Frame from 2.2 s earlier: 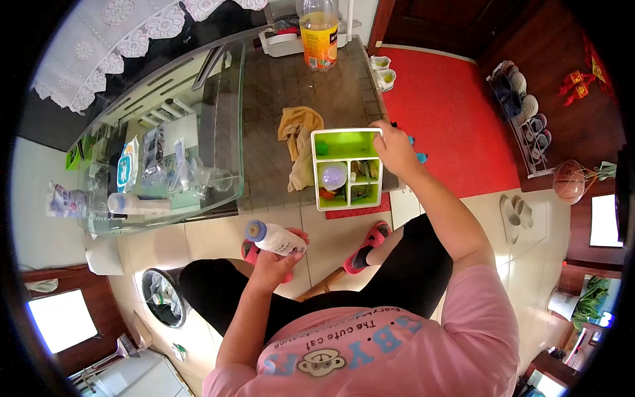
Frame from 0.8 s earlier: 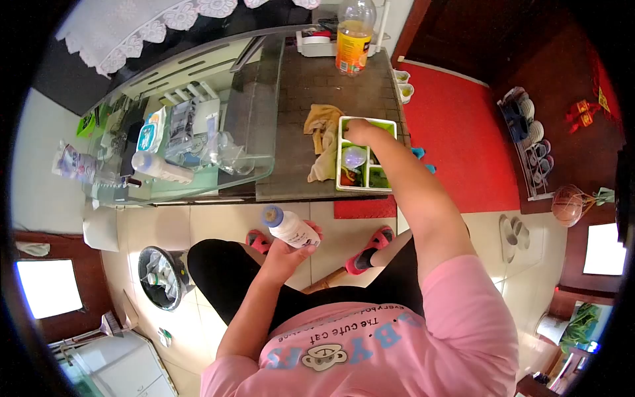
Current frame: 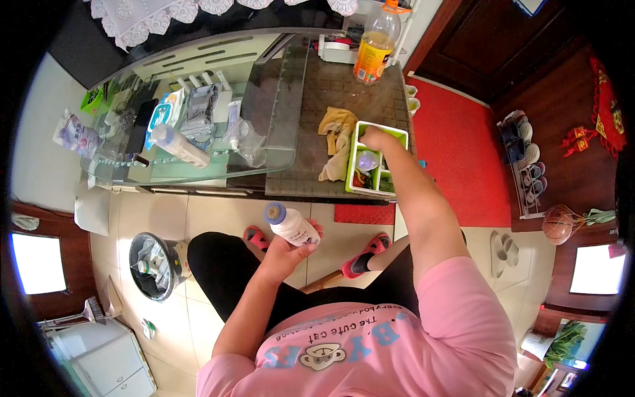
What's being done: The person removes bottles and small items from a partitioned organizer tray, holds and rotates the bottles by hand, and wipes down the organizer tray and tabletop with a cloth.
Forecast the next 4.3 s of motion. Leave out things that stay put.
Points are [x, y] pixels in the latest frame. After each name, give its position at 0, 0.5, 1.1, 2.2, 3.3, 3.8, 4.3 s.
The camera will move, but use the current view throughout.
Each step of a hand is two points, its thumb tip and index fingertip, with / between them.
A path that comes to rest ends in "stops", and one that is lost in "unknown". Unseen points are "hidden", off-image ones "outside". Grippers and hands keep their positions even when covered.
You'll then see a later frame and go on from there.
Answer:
small white bottle with blue top: [293, 225] [298, 229] [304, 225] [356, 290] [327, 286] [339, 278] [338, 280]
small green ball: hidden [383, 135] [387, 181] stops
left hand: [317, 248]/[314, 225] [321, 252]/[320, 229] [323, 254]/[327, 238] [333, 333]/[361, 297] [323, 312]/[328, 284] [331, 316]/[343, 287] [329, 323]/[342, 290]
right hand: [359, 141]/[367, 139] [382, 139]/[384, 130] [405, 190]/[408, 171] [383, 294]/[347, 264] [341, 309]/[325, 280] [355, 278]/[337, 264] [365, 260]/[337, 262]

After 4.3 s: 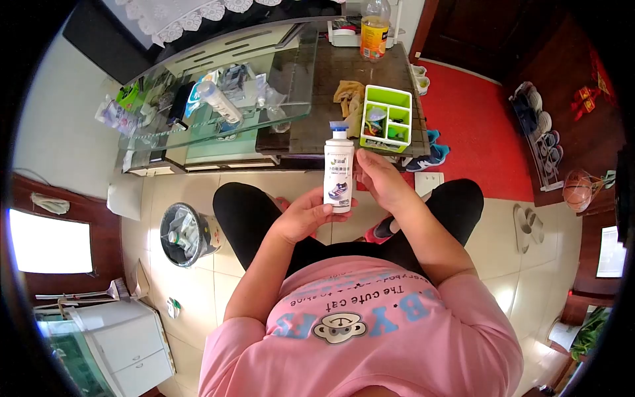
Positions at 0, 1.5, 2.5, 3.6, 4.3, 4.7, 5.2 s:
small white bottle with blue top: [338, 171] [360, 173] [337, 121] stops
left hand: [331, 207]/[346, 190] [367, 194]/[370, 179] [353, 131]/[354, 118] stops
right hand: [359, 150]/[338, 158] [365, 181]/[366, 161] [405, 112]/[407, 112] [399, 116]/[392, 109] [393, 109]/[393, 100] [378, 105]/[379, 101] [379, 112]/[382, 109]

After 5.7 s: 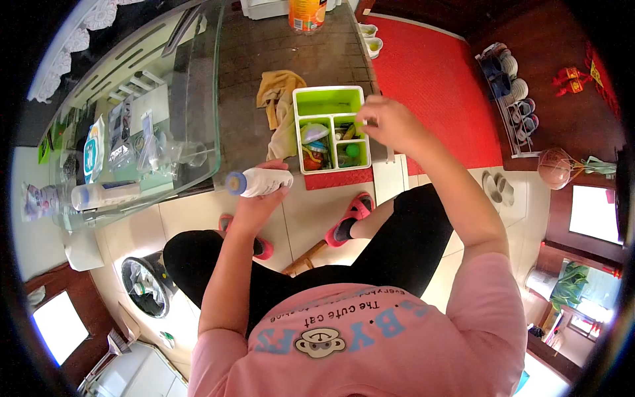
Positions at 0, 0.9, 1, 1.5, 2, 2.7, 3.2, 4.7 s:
small white bottle with blue top: [260, 182] [257, 183] [257, 183] [255, 184] [254, 188] [249, 177] [243, 158] [244, 159]
translucent lavender plastic lid: [315, 132] [311, 136] [308, 137] [337, 134] [337, 139] [298, 231] [307, 218] [177, 316]
left hand: [287, 189]/[281, 164] [283, 191]/[277, 167] [284, 191]/[278, 167] [280, 195]/[274, 169] [280, 198]/[273, 172] [269, 181]/[259, 167] [262, 162]/[249, 157] [177, 321]/[174, 315]
right hand: [362, 131]/[363, 121] [323, 142]/[313, 128] [322, 142]/[308, 132] [343, 145]/[343, 118] [345, 145]/[340, 130] [304, 244]/[292, 217] [312, 229]/[302, 205] [236, 363]/[216, 351]

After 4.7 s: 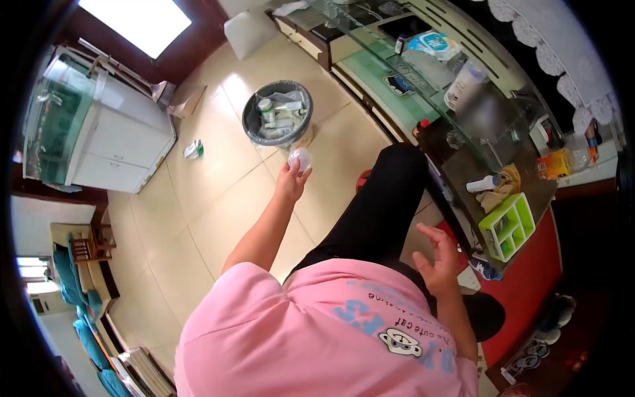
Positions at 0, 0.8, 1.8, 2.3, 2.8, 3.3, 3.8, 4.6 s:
translucent lavender plastic lid: [300, 160] [275, 114] hidden hidden hidden hidden hidden hidden
red and blue plastic toy: hidden hidden [510, 228] [517, 227] [535, 227] [543, 229] [533, 246] [526, 238]
yellow braided cord: [506, 220] [506, 220] [506, 220] [516, 220] [522, 218] [529, 220] [517, 226] [489, 233]
left hand: [297, 161]/[298, 157] [275, 127]/[284, 131] [478, 209]/[481, 209] [478, 206]/[481, 206] [470, 205]/[473, 205] [515, 211]/[509, 203] [518, 217]/[519, 217] [497, 223]/[502, 228]
right hand: [414, 254]/[423, 230] [399, 246]/[404, 224] [510, 234]/[516, 228] [525, 229]/[527, 226] [541, 229]/[543, 226] [549, 233]/[552, 227] [538, 247]/[540, 245] [526, 245]/[530, 248]

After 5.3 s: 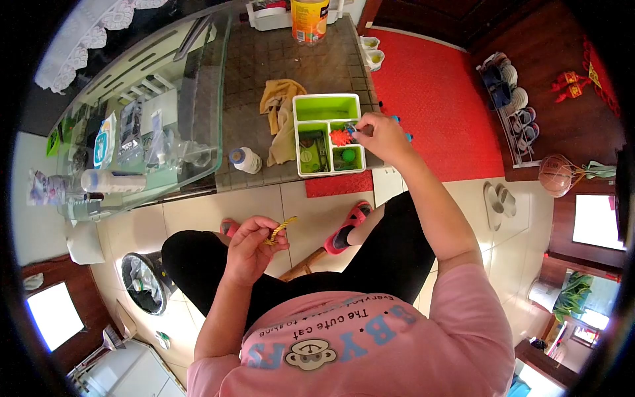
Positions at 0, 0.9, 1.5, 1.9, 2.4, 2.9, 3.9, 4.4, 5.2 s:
yellow braided cord: [279, 231] [340, 191] [320, 229] [347, 166] [339, 162] hidden hidden hidden hidden
small round white cap: hidden hidden hidden hidden hidden hidden [287, 193] [221, 247] hidden
thin metal pin: hidden hidden hidden hidden hidden hidden hidden [250, 241] [168, 351]
left hand: [262, 230]/[272, 224] [281, 214]/[284, 203] [320, 231]/[323, 214] [301, 217]/[313, 195] [284, 218]/[298, 201] [261, 222]/[278, 206] [278, 195]/[283, 178] [208, 263]/[210, 224] [146, 293]/[146, 287]
right hand: [358, 135]/[363, 129] [354, 201]/[353, 214] [328, 233]/[331, 225] [348, 175]/[352, 170] [351, 165]/[348, 164] [310, 150]/[312, 152] [306, 199]/[300, 188] [267, 243]/[262, 236] [169, 349]/[167, 347]

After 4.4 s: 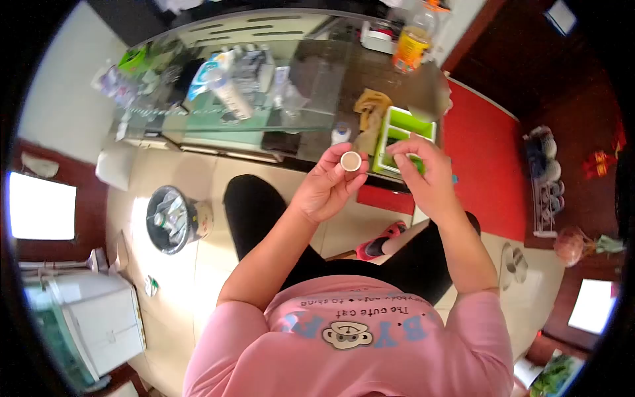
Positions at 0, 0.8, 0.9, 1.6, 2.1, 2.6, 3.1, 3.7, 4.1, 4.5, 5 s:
thin metal pin: [389, 154] [215, 254] [238, 235] [433, 170] hidden hidden hidden hidden hidden hidden hidden
short black tube: hidden hidden hidden [398, 140] [400, 137] [403, 134] [405, 131] [350, 186] [337, 169] [338, 173] [337, 175]
round black and orange cap: hidden hidden hidden hidden hidden hidden [395, 139] [395, 139] [400, 139] [406, 139] [414, 139]
left hand: [337, 167]/[345, 144] [179, 220]/[180, 216] [181, 197]/[182, 191] [352, 176]/[357, 174] [362, 170]/[364, 170] [352, 174]/[356, 173] [344, 179]/[350, 177] [357, 174]/[367, 176] [339, 162]/[352, 151] [353, 177]/[357, 158] [353, 178]/[355, 166]
right hand: [401, 158]/[400, 152] [221, 250]/[220, 247] [247, 232]/[247, 227] [437, 166]/[438, 163] [400, 143]/[399, 143] [395, 141]/[394, 144] [412, 136]/[410, 132] [374, 181]/[375, 170] [392, 143]/[392, 144] [394, 147]/[393, 150] [414, 142]/[411, 140]

